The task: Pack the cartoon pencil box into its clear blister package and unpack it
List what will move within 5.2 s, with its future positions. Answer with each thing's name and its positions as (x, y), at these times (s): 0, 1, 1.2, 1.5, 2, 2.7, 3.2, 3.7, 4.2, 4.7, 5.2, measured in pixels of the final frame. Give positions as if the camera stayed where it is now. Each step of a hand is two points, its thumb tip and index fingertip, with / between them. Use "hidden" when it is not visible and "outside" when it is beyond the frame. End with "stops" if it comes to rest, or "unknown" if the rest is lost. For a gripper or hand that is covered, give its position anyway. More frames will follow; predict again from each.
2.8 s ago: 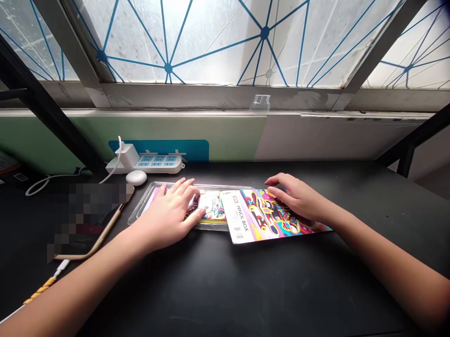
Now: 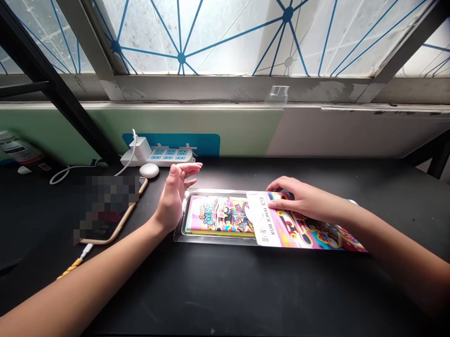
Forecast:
cartoon pencil box: (231, 215) hidden hidden hidden (240, 198) (234, 201) (224, 208) (230, 208) (234, 209) (227, 206) (230, 203)
clear plastic blister tray: (232, 218) hidden hidden hidden (243, 201) (236, 204) (227, 212) (232, 211) (235, 212) (230, 210) (233, 206)
colorful printed backing card: (306, 223) (248, 215) (249, 216) (250, 214) (261, 209) (256, 213) (252, 211) (237, 230) (241, 232) (233, 230) (239, 222)
left hand: (173, 164)/(200, 168) (199, 190)/(201, 175) (200, 188)/(200, 174) (192, 174)/(197, 175) (194, 177)/(208, 192) (223, 228)/(225, 195) (220, 226)/(225, 193) (220, 228)/(225, 191) (218, 228)/(221, 189) (194, 222)/(200, 183) (197, 219)/(205, 185)
right hand: (267, 203)/(267, 195) (238, 198)/(243, 196) (238, 197)/(244, 197) (236, 200)/(248, 190) (244, 206)/(251, 207) (224, 235)/(230, 230) (228, 229)/(219, 197) (257, 226)/(247, 188) (276, 231)/(250, 190) (268, 230)/(255, 188) (270, 201)/(266, 177)

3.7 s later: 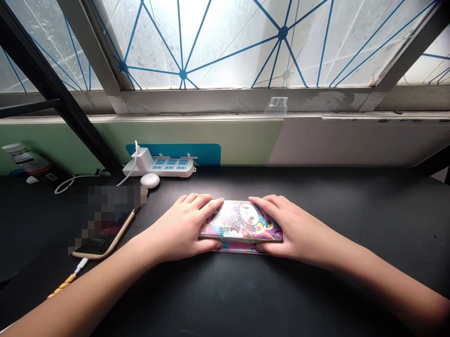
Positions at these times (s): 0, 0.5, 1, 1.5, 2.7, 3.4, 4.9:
colorful printed backing card: (238, 246) (242, 248) (234, 246) (239, 237) (235, 208) (231, 209) (261, 216)
left hand: (219, 243)/(225, 203) (217, 243)/(221, 201) (193, 236)/(200, 194) (196, 233)/(204, 197) (192, 221)/(200, 223) (183, 201)/(184, 189) (204, 208)/(201, 187)
right hand: (259, 242)/(248, 200) (280, 248)/(250, 202) (271, 246)/(256, 200) (273, 214)/(268, 189) (279, 228)/(271, 228) (272, 238)/(257, 215) (245, 257)/(234, 216)

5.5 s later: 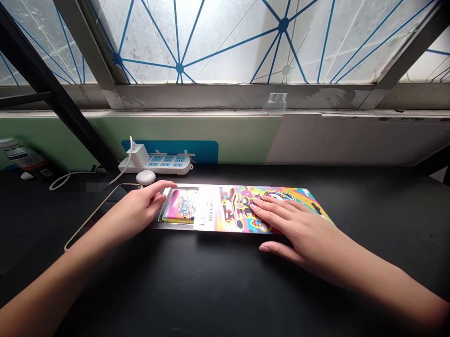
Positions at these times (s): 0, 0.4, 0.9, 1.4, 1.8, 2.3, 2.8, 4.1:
cartoon pencil box: (184, 205) (183, 206) (171, 202) (199, 204) (201, 204) (194, 200) (195, 198) (221, 196)
clear plastic blister tray: (181, 208) (185, 209) (168, 208) (199, 207) (202, 207) (197, 202) (198, 200) (227, 198)
colorful printed backing card: (260, 210) (256, 211) (256, 206) (285, 208) (286, 210) (313, 211) (319, 204) (234, 249)
left hand: (169, 195)/(175, 186) (150, 195)/(159, 187) (205, 228)/(206, 198) (202, 228)/(204, 196) (204, 227)/(206, 196) (193, 216)/(199, 192) (193, 214)/(199, 191) (211, 212)/(222, 194)
right hand: (262, 241)/(250, 208) (268, 235)/(257, 208) (239, 229)/(227, 209) (275, 221)/(258, 213) (250, 228)/(231, 213) (287, 219)/(259, 213) (282, 208)/(258, 199) (177, 280)/(167, 261)

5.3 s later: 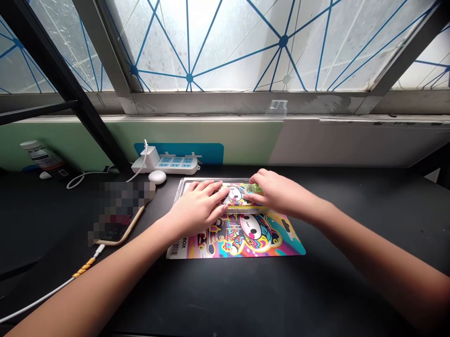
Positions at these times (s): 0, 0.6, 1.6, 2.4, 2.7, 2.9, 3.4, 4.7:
cartoon pencil box: (232, 195) (230, 196) (234, 229) (240, 247) (242, 255) (242, 247) (233, 236) (236, 243)
left hand: (227, 206)/(231, 191) (227, 206)/(226, 187) (188, 247)/(221, 236) (181, 267)/(182, 218) (181, 272)/(177, 214) (181, 266)/(175, 212) (177, 252)/(182, 224) (200, 265)/(187, 211)
right hand: (244, 196)/(248, 189) (248, 202)/(250, 187) (292, 245)/(271, 229) (285, 258)/(275, 231) (292, 221)/(289, 232) (299, 224)/(279, 227) (286, 244)/(276, 223) (228, 228)/(235, 228)

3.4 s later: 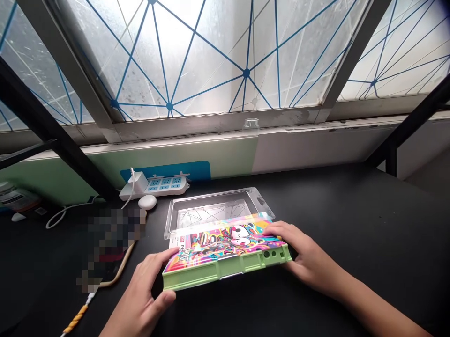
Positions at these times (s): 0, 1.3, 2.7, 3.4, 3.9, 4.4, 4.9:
cartoon pencil box: (226, 253) (229, 259) (233, 266) (234, 256) (214, 206) (217, 208) (209, 208)
colorful printed backing card: (211, 227) (211, 227) (211, 227) (211, 227) (211, 227) (211, 227) (234, 263)
left hand: (174, 282)/(177, 249) (198, 290)/(180, 236) (176, 280)/(183, 240) (191, 284)/(174, 235) (192, 216)/(180, 193) (194, 221)/(189, 201) (201, 223)/(200, 208)
right hand: (273, 252)/(263, 233) (221, 246)/(227, 244) (282, 278)/(266, 235) (282, 264)/(275, 226) (248, 211)/(244, 195) (249, 239)/(240, 231) (238, 272)/(232, 258)

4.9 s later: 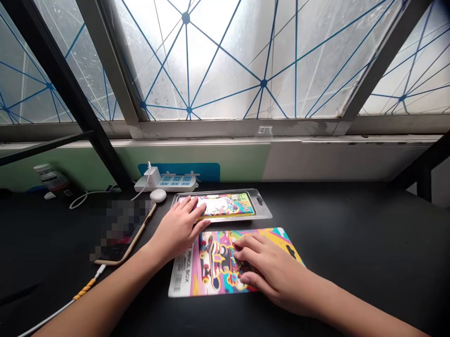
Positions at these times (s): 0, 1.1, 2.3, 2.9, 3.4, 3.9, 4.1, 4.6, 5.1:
cartoon pencil box: (215, 206) (212, 215) (212, 224) (210, 224) (209, 224) (215, 229) (213, 231) (227, 235) (224, 233)
clear plastic blister tray: (220, 207) (214, 216) (212, 227) (209, 227) (210, 227) (214, 233) (214, 235) (228, 238) (225, 237)
colorful printed backing card: (236, 262) (281, 236) (298, 230) (306, 230) (314, 230) (311, 237) (308, 240) (303, 241) (282, 236)
left hand: (207, 219)/(207, 206) (201, 216)/(198, 220) (208, 230)/(208, 220) (208, 231)/(209, 216) (208, 230)/(208, 217) (219, 243)/(217, 224) (224, 250)/(221, 224) (190, 204)/(191, 195) (178, 205)/(183, 188)
right hand: (239, 272)/(234, 258) (276, 211)/(281, 219) (269, 211)/(273, 214) (266, 214)/(271, 215) (273, 212)/(279, 213) (266, 216)/(275, 222) (263, 218)/(272, 225) (264, 220)/(273, 226) (248, 220)/(252, 216)

